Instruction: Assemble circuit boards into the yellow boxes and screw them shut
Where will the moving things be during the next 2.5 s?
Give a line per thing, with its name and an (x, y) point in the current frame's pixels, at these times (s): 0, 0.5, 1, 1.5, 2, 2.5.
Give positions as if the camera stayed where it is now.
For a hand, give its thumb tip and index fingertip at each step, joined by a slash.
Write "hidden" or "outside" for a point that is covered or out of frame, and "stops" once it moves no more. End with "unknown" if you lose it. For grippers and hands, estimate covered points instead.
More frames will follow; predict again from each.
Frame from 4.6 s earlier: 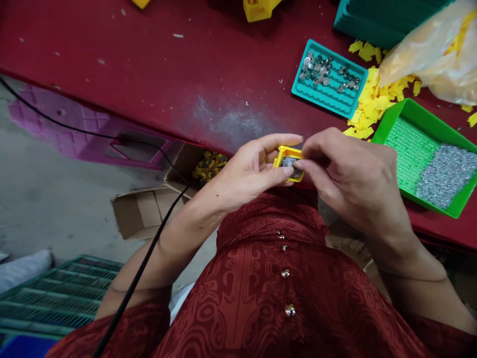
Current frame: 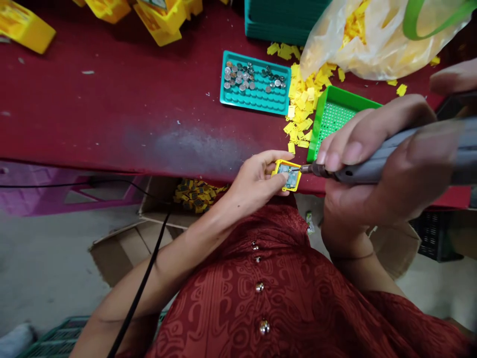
yellow plastic box: (287, 176) (292, 177) (293, 177) (309, 170) (310, 163) (312, 155)
small circuit board: (288, 176) (293, 177) (293, 178) (299, 171) (305, 163) (312, 155)
grey electric screwdriver: hidden hidden (409, 163) outside outside outside
left hand: (296, 182)/(298, 159) (295, 176)/(300, 160) (295, 179)/(302, 164) (297, 174)/(323, 166) (316, 168)/(330, 164) (326, 156)/(326, 140)

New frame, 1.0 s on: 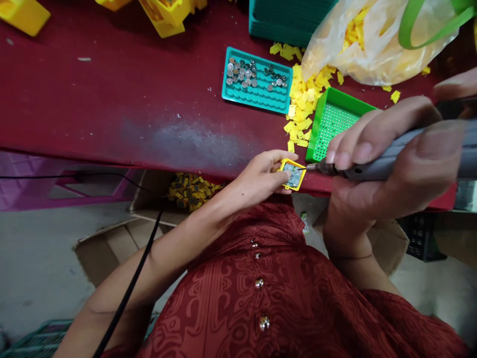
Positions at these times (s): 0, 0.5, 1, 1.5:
yellow plastic box: (291, 175) (308, 168) (309, 161) (311, 153)
small circuit board: (292, 176) (298, 169) (304, 161) (311, 153)
grey electric screwdriver: (406, 155) outside outside outside
left hand: (294, 176)/(301, 162) (296, 172)/(322, 164) (314, 166)/(328, 163) (325, 155)/(324, 140)
right hand: (421, 131)/(361, 161) outside outside (401, 91)/(378, 98)

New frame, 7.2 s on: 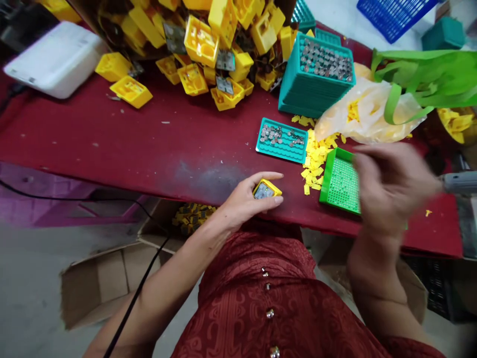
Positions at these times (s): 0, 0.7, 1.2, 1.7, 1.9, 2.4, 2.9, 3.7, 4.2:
yellow plastic box: (267, 192) (260, 181) (261, 181) (260, 179) (263, 180) (261, 179) (254, 179) (257, 181) (260, 184)
button cell batteries: hidden hidden (265, 175) (263, 174) (262, 174) (260, 174) (255, 173) (258, 178) (260, 181)
left hand: (288, 202)/(281, 178) (254, 172)/(265, 167) (262, 172)/(266, 166) (261, 170)/(265, 166) (264, 170)/(270, 165) (258, 171)/(266, 166) (254, 169)/(258, 165) (260, 172)/(263, 167) (268, 180)/(268, 170)

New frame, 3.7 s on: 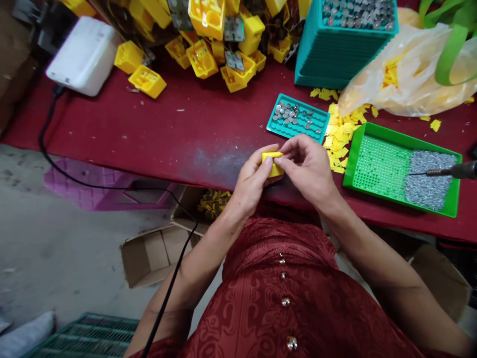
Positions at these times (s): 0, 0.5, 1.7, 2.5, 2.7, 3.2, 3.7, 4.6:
yellow plastic box: (273, 164) (276, 168) (292, 155) (287, 169) (287, 169) (282, 165) (280, 167) (285, 173)
button cell batteries: (273, 161) (276, 164) (290, 151) (285, 164) (286, 163) (282, 160) hidden hidden
small yellow battery cover: hidden hidden hidden hidden hidden (299, 159) (282, 163) (285, 167)
left hand: (275, 154)/(279, 149) (285, 162)/(284, 153) (296, 150)/(298, 144) (294, 170)/(290, 155) (295, 168)/(292, 154) (291, 168)/(284, 151) (289, 175)/(286, 151) (286, 160)/(287, 158)
right hand: (276, 160)/(281, 154) (292, 145)/(305, 144) (342, 141)/(333, 145) (318, 157)/(312, 156) (320, 149)/(312, 152) (301, 161)/(295, 164) (289, 163)/(287, 163) (293, 159)/(300, 160)

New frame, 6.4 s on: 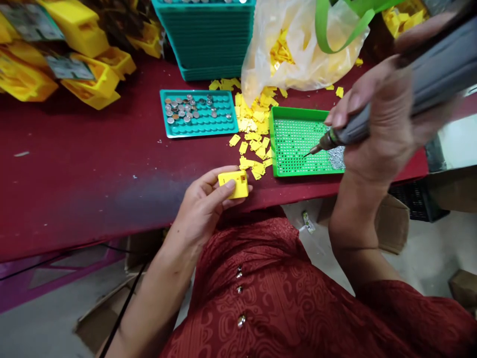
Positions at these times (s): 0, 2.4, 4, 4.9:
yellow plastic box: (234, 185) (255, 192) (220, 195) (151, 254)
grey electric screwdriver: (406, 99) (328, 159) (362, 149) (362, 149)
small yellow battery cover: (233, 179) (254, 185) (218, 189) (148, 248)
left hand: (246, 179)/(239, 170) (257, 187)/(258, 180) (216, 191)/(226, 175) (143, 249)/(158, 231)

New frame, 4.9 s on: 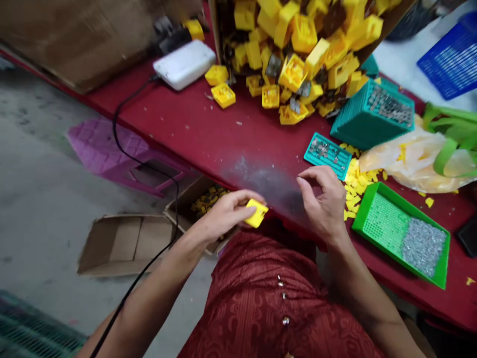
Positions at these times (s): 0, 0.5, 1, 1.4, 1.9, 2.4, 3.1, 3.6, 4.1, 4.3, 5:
bunch of yellow boxes with circuit boards: (294, 89) (294, 89) (285, 86) (270, 105) (278, 145) (276, 140) stops
yellow plastic box: hidden hidden hidden (267, 129) (280, 171) (266, 159) (234, 144) (238, 166) (260, 183) (284, 186) (288, 176)
small circuit board with wires: hidden hidden hidden hidden hidden hidden hidden hidden (280, 189) (299, 198) (303, 184)
left hand: (262, 207)/(263, 202) (240, 157)/(242, 152) (286, 49)/(278, 59) (271, 89)/(262, 83) (263, 136)/(262, 125) (270, 167)/(269, 149) (244, 141)/(239, 126) (245, 164)/(247, 160) (271, 178)/(272, 176) (297, 183)/(294, 185) (305, 173)/(289, 179)
right hand: (301, 175)/(298, 178) (310, 74)/(323, 73) unknown

